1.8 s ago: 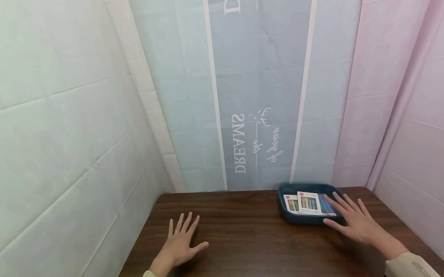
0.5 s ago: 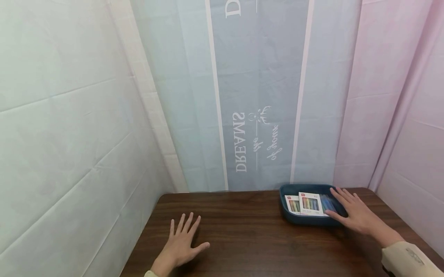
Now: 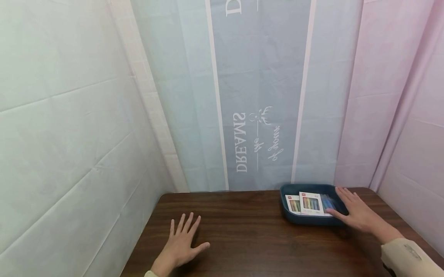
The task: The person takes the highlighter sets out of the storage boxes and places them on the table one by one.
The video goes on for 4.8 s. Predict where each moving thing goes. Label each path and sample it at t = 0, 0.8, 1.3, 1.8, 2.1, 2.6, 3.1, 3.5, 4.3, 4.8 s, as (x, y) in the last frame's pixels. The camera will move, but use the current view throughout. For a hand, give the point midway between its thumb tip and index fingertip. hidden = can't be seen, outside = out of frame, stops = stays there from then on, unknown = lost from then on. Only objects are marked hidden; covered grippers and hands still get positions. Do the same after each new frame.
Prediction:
dark blue plastic storage box: (314, 204) (314, 204) (314, 204) (314, 204) (314, 204) (312, 205) (309, 206) (305, 206) (297, 208) (293, 209)
white box of highlighters: (312, 204) (312, 204) (312, 204) (312, 204) (312, 204) (309, 205) (306, 205) (302, 206) (295, 208) (291, 208)

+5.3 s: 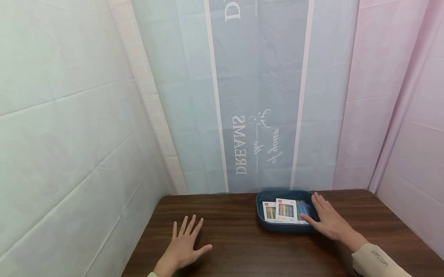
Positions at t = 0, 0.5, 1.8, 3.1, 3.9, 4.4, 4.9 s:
dark blue plastic storage box: (289, 211) (284, 212) hidden (260, 216) stops
white box of highlighters: (287, 211) (282, 211) hidden (258, 215) stops

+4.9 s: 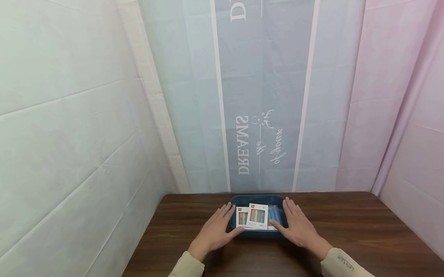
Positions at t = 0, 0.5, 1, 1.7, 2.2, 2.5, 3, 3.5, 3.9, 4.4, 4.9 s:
left hand: (242, 219) (252, 217) (256, 215) (259, 216) (261, 218) (261, 220) stops

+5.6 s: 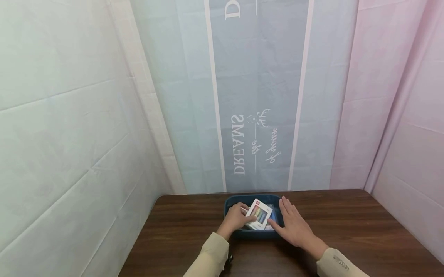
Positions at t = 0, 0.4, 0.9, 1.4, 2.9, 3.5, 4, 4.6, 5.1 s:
white box of highlighters: (259, 213) (258, 213) (257, 213) (256, 211) (250, 205) (246, 207) (243, 209) (240, 212) (241, 215)
left hand: (256, 217) (257, 214) (257, 213) (255, 210) (246, 205) (242, 207) (239, 210) (235, 212) (236, 216)

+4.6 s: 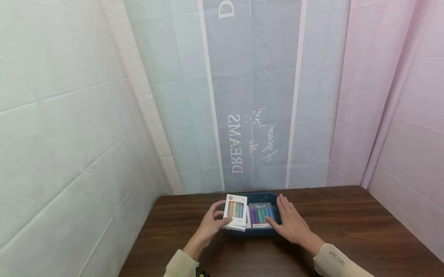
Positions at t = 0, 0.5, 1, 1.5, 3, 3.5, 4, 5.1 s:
white box of highlighters: (236, 211) (237, 214) (244, 222) (252, 234) (265, 253) (270, 256) (274, 258) (274, 263)
left hand: (231, 211) (232, 214) (239, 223) (247, 234) (260, 254) (265, 256) (268, 257) (267, 264)

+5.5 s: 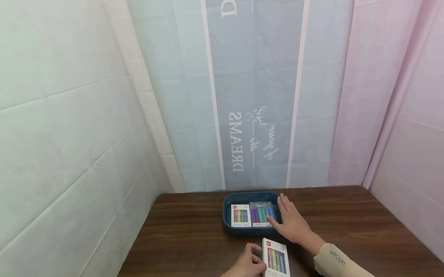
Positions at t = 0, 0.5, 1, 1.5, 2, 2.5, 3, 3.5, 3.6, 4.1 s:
left hand: (267, 261) (270, 265) (274, 264) (275, 266) (272, 264) (266, 251) (262, 232) (254, 218) (253, 216) (249, 210)

